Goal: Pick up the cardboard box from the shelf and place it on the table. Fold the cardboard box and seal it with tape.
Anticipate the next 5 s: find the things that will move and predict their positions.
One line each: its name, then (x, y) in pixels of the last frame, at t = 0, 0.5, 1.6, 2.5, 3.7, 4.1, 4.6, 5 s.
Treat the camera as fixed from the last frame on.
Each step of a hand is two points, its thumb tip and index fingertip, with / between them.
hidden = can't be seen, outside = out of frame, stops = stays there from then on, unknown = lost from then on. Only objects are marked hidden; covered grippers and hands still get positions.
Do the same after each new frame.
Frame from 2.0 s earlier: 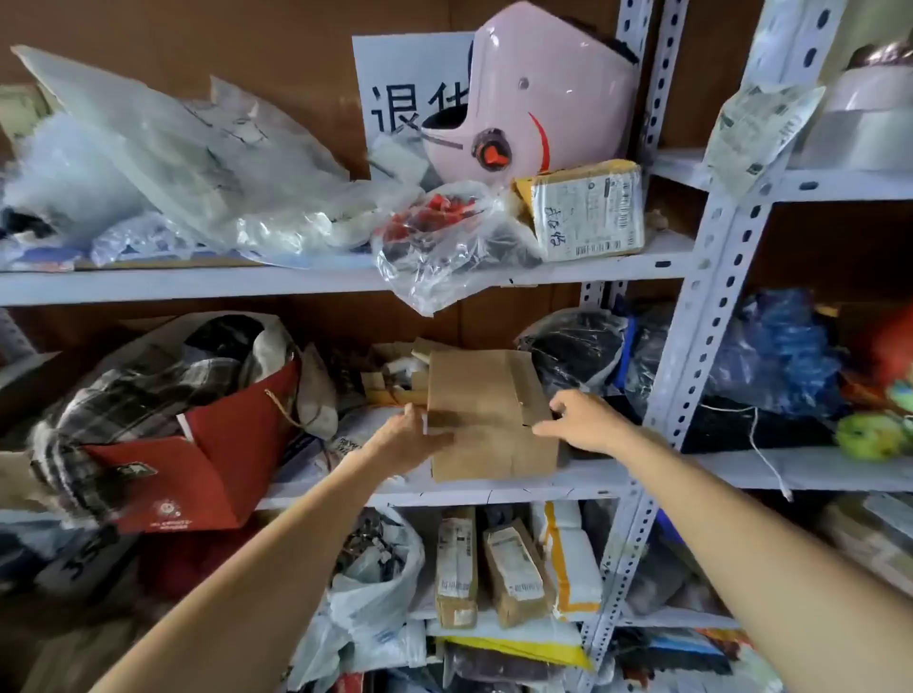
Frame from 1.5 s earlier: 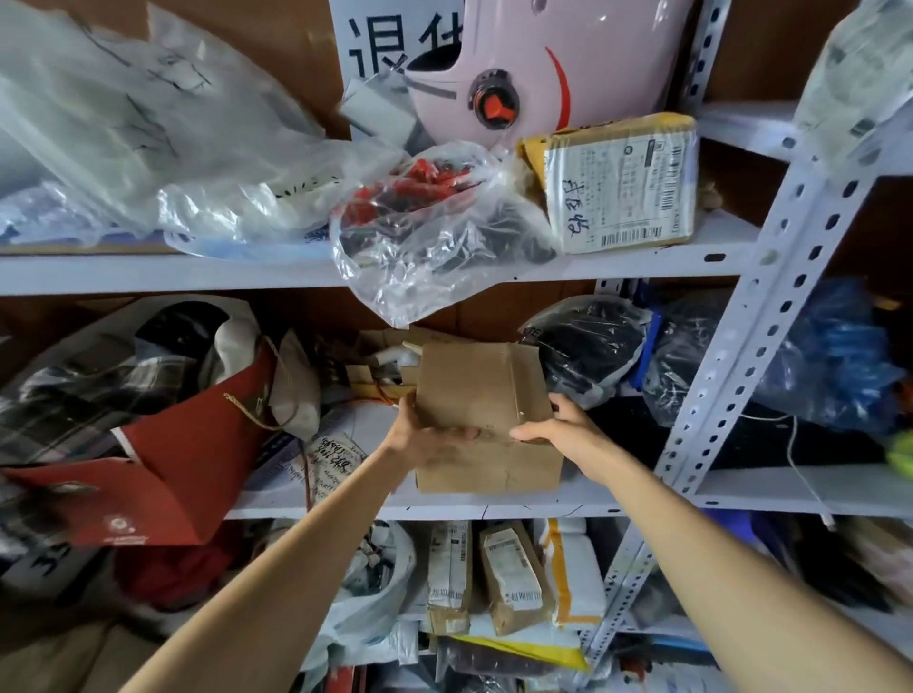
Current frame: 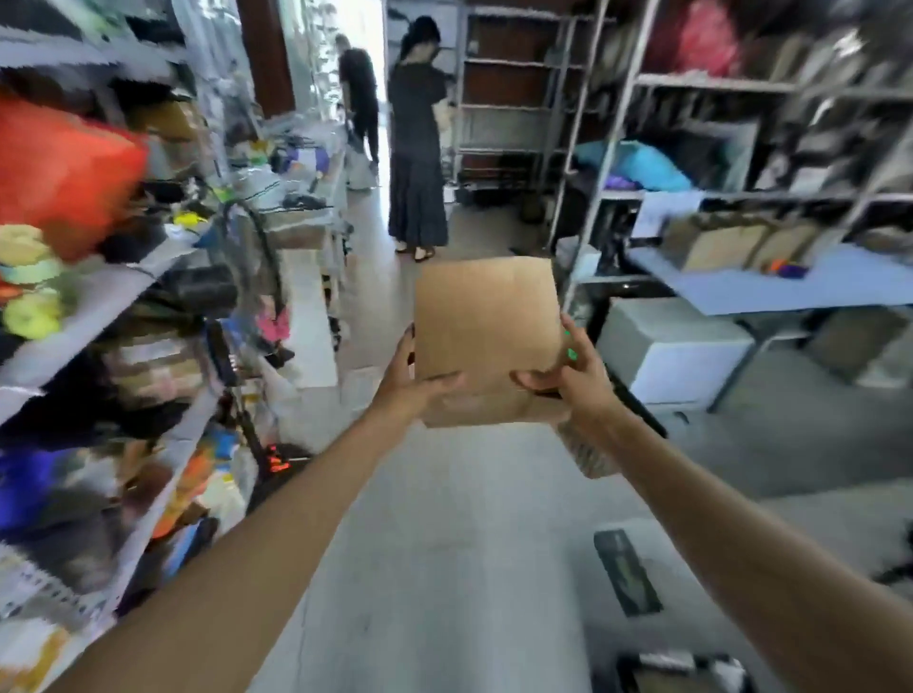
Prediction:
brown cardboard box: (489, 340) (729, 377) (854, 302) outside outside (896, 229) (876, 235) (868, 232)
left hand: (478, 379)/(431, 322) (680, 392)/(668, 333) (819, 304)/(807, 276) outside outside (887, 234)/(861, 226) (873, 240)/(840, 237) (871, 242)/(834, 240)
right hand: (519, 386)/(546, 320) (743, 427)/(840, 387) (850, 322)/outside outside outside outside (897, 238)/(890, 225) (893, 235)/(881, 220)

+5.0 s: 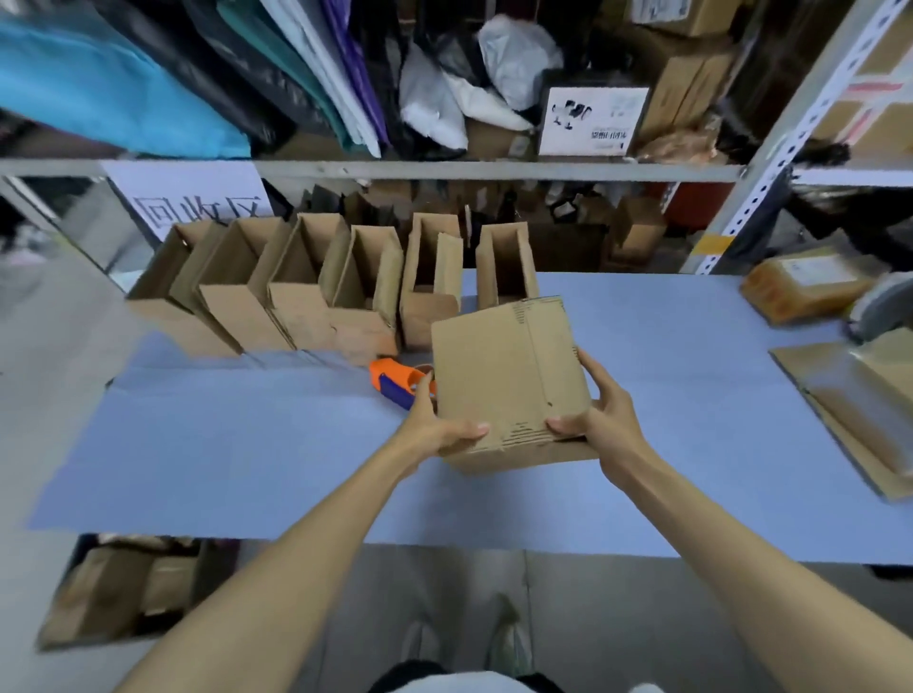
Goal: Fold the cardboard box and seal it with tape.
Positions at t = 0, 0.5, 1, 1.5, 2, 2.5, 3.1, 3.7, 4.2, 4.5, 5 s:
brown cardboard box: (512, 383) (348, 382) (294, 413) (307, 416) (311, 413) (314, 412) (310, 410) (312, 410) (314, 406) stops
left hand: (489, 427)/(443, 374) (299, 300)/(317, 313) (268, 409)/(258, 369) (269, 376)/(264, 385) (269, 376)/(271, 370) (273, 407)/(285, 393) (286, 421)/(289, 399) (290, 422)/(276, 391) (296, 388)/(281, 375) (294, 396)/(275, 392) (292, 390)/(280, 387)
right hand: (550, 425)/(569, 348) (420, 418)/(369, 353) (342, 399)/(350, 366) (372, 361)/(388, 368) (377, 387)/(392, 381) (367, 388)/(390, 386) (383, 406)/(372, 387) (376, 388)/(375, 381) (370, 389)/(382, 374) (374, 394)/(386, 377) (371, 401)/(385, 383)

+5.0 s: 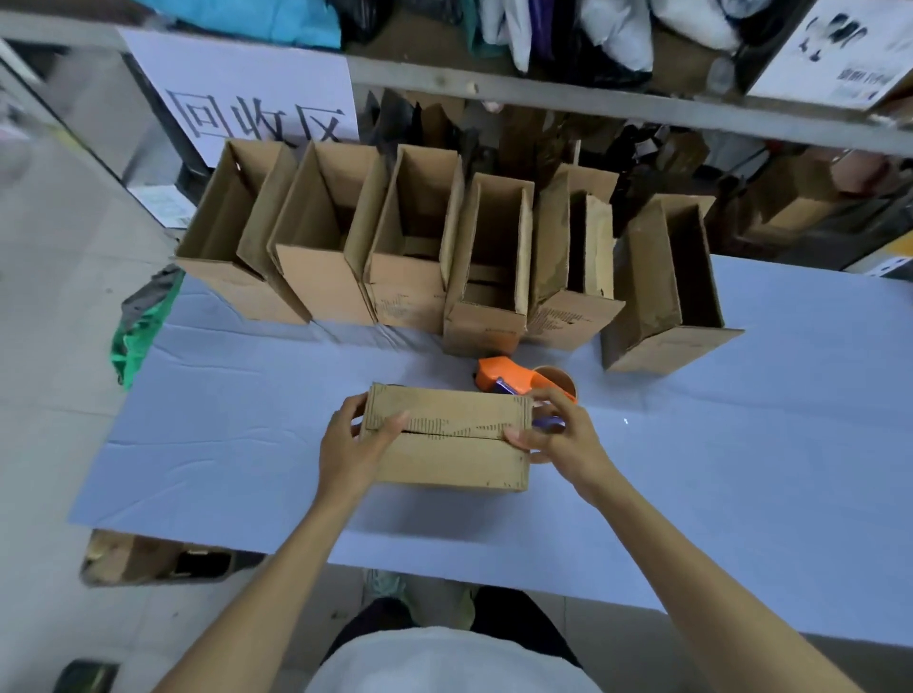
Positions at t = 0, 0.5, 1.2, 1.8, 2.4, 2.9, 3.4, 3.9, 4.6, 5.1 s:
brown cardboard box: (447, 436) (447, 434) (447, 432) (484, 434) (482, 447) (476, 457) stops
orange and blue tape dispenser: (524, 384) (524, 384) (527, 382) (609, 366) (504, 404) (510, 400) (525, 388) (529, 390) (500, 409) (513, 439)
left hand: (405, 409)/(383, 396) (402, 403)/(377, 394) (404, 398)/(378, 401) (446, 398)/(412, 410) (433, 389)/(402, 371) (450, 362)/(452, 374) (451, 362)/(455, 358) (460, 381)/(469, 365) (409, 385)/(405, 361) (397, 413)/(382, 395)
right hand: (507, 435)/(519, 408) (505, 435)/(521, 406) (544, 408)/(546, 397) (589, 385)/(615, 341) (498, 430)/(510, 368) (503, 426)/(513, 363) (518, 355)/(523, 367) (518, 420)/(530, 362) (494, 447)/(516, 382) (501, 475)/(533, 414)

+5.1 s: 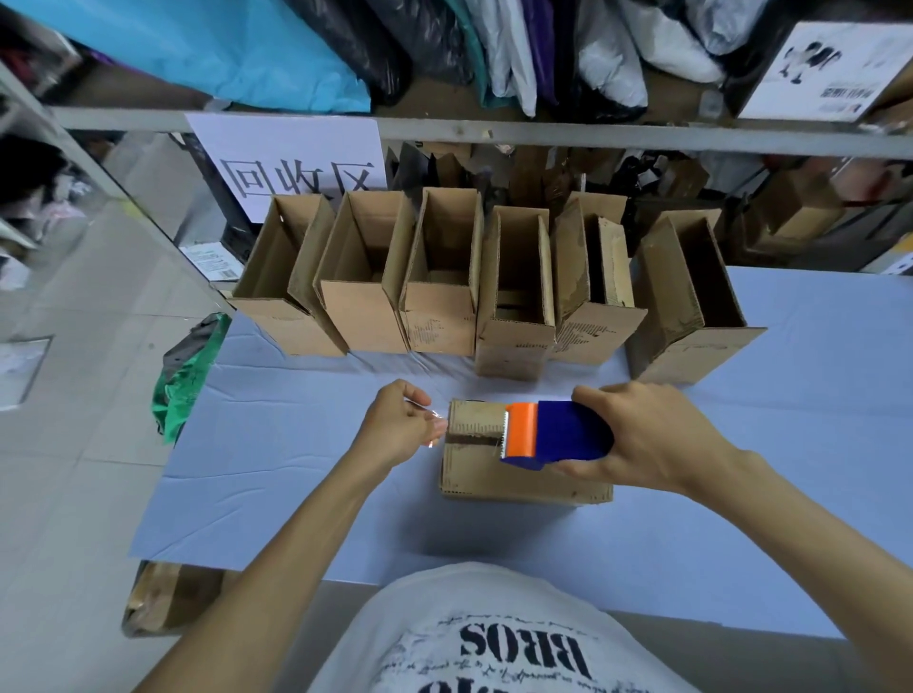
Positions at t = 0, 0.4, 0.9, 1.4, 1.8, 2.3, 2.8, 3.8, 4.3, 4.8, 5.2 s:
brown cardboard box: (521, 464) (521, 464) (521, 464) (521, 464) (515, 460) (519, 460) (457, 445) (471, 434) (434, 428) stops
orange and blue tape dispenser: (558, 433) (537, 432) (534, 433) (532, 430) (528, 429) (526, 427) (450, 403) (585, 419) (536, 413) (556, 419) (575, 429)
left hand: (440, 425)/(427, 408) (425, 426)/(418, 413) (426, 429)/(420, 416) (433, 432)/(435, 414) (441, 433)/(437, 406) (470, 425)/(442, 449) (405, 402)/(393, 413) (407, 407)/(394, 425) (425, 410)/(436, 404) (489, 417)/(492, 410) (488, 421)/(489, 414)
right hand: (549, 470)/(573, 413) (525, 460)/(547, 407) (521, 460)/(538, 404) (518, 457)/(538, 403) (513, 455)/(528, 401) (507, 454)/(529, 399) (427, 426)/(458, 375) (574, 445)/(582, 389) (526, 437)/(535, 382) (546, 447)/(559, 399) (573, 461)/(581, 413)

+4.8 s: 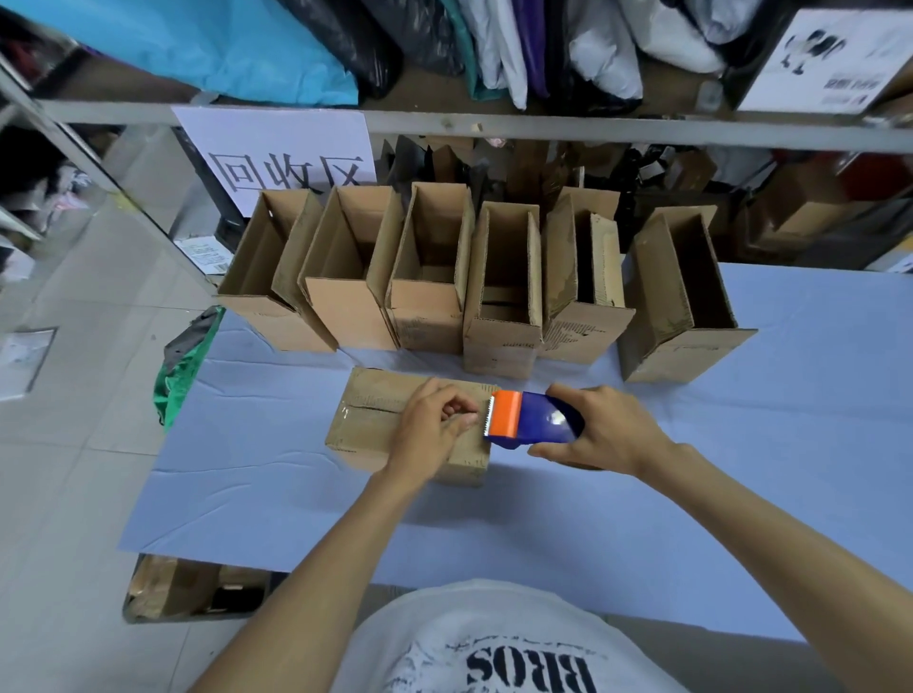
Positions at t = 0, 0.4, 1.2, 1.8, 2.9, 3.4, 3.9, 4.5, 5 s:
brown cardboard box: (408, 426) (412, 424) (409, 422) (407, 428) (413, 434) (414, 438) (425, 448) (435, 447) (432, 453)
orange and blue tape dispenser: (538, 420) (558, 431) (516, 420) (561, 411) (574, 438) (574, 438) (574, 438) (574, 438) (563, 427)
left hand: (471, 417)/(474, 410) (471, 421)/(472, 414) (472, 413)/(470, 408) (471, 405)/(474, 401) (353, 412)/(344, 418) (349, 432)/(340, 421) (401, 419)/(382, 361) (471, 439)/(421, 375) (491, 457)/(435, 378)
right hand: (526, 449)/(541, 400) (552, 464)/(563, 415) (524, 437)/(536, 394) (570, 449)/(563, 385) (471, 414)/(496, 449) (466, 423)/(495, 451) (479, 424)/(505, 440) (460, 414)/(471, 395) (543, 449)/(558, 426)

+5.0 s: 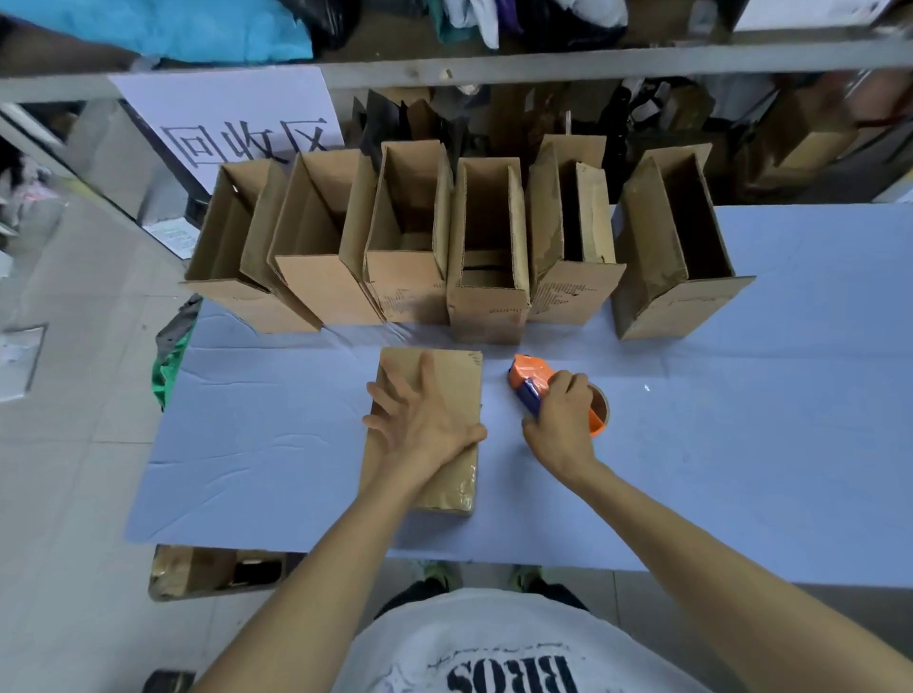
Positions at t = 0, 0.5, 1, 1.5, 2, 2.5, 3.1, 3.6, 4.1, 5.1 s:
brown cardboard box: (422, 429) (416, 446) stops
orange and blue tape dispenser: (555, 393) (550, 392) (542, 381) (526, 378) (507, 361) (514, 357) (588, 358) (594, 354) (589, 353) (590, 367)
left hand: (483, 429)/(421, 352) (474, 435)/(404, 371) (472, 405)/(494, 377) (463, 370)/(483, 358) (439, 362)/(462, 359) (441, 355)/(457, 359) (431, 357)/(429, 371) (454, 362)/(451, 363) (452, 360)/(448, 358) (481, 409)/(419, 358)
right hand: (536, 416)/(551, 391) (560, 419)/(565, 393) (559, 411)/(553, 398) (543, 392)/(534, 361) (499, 397)/(509, 339) (511, 393)/(514, 337) (589, 390)/(591, 340) (595, 384)/(600, 332) (592, 384)/(596, 333) (577, 390)/(597, 343)

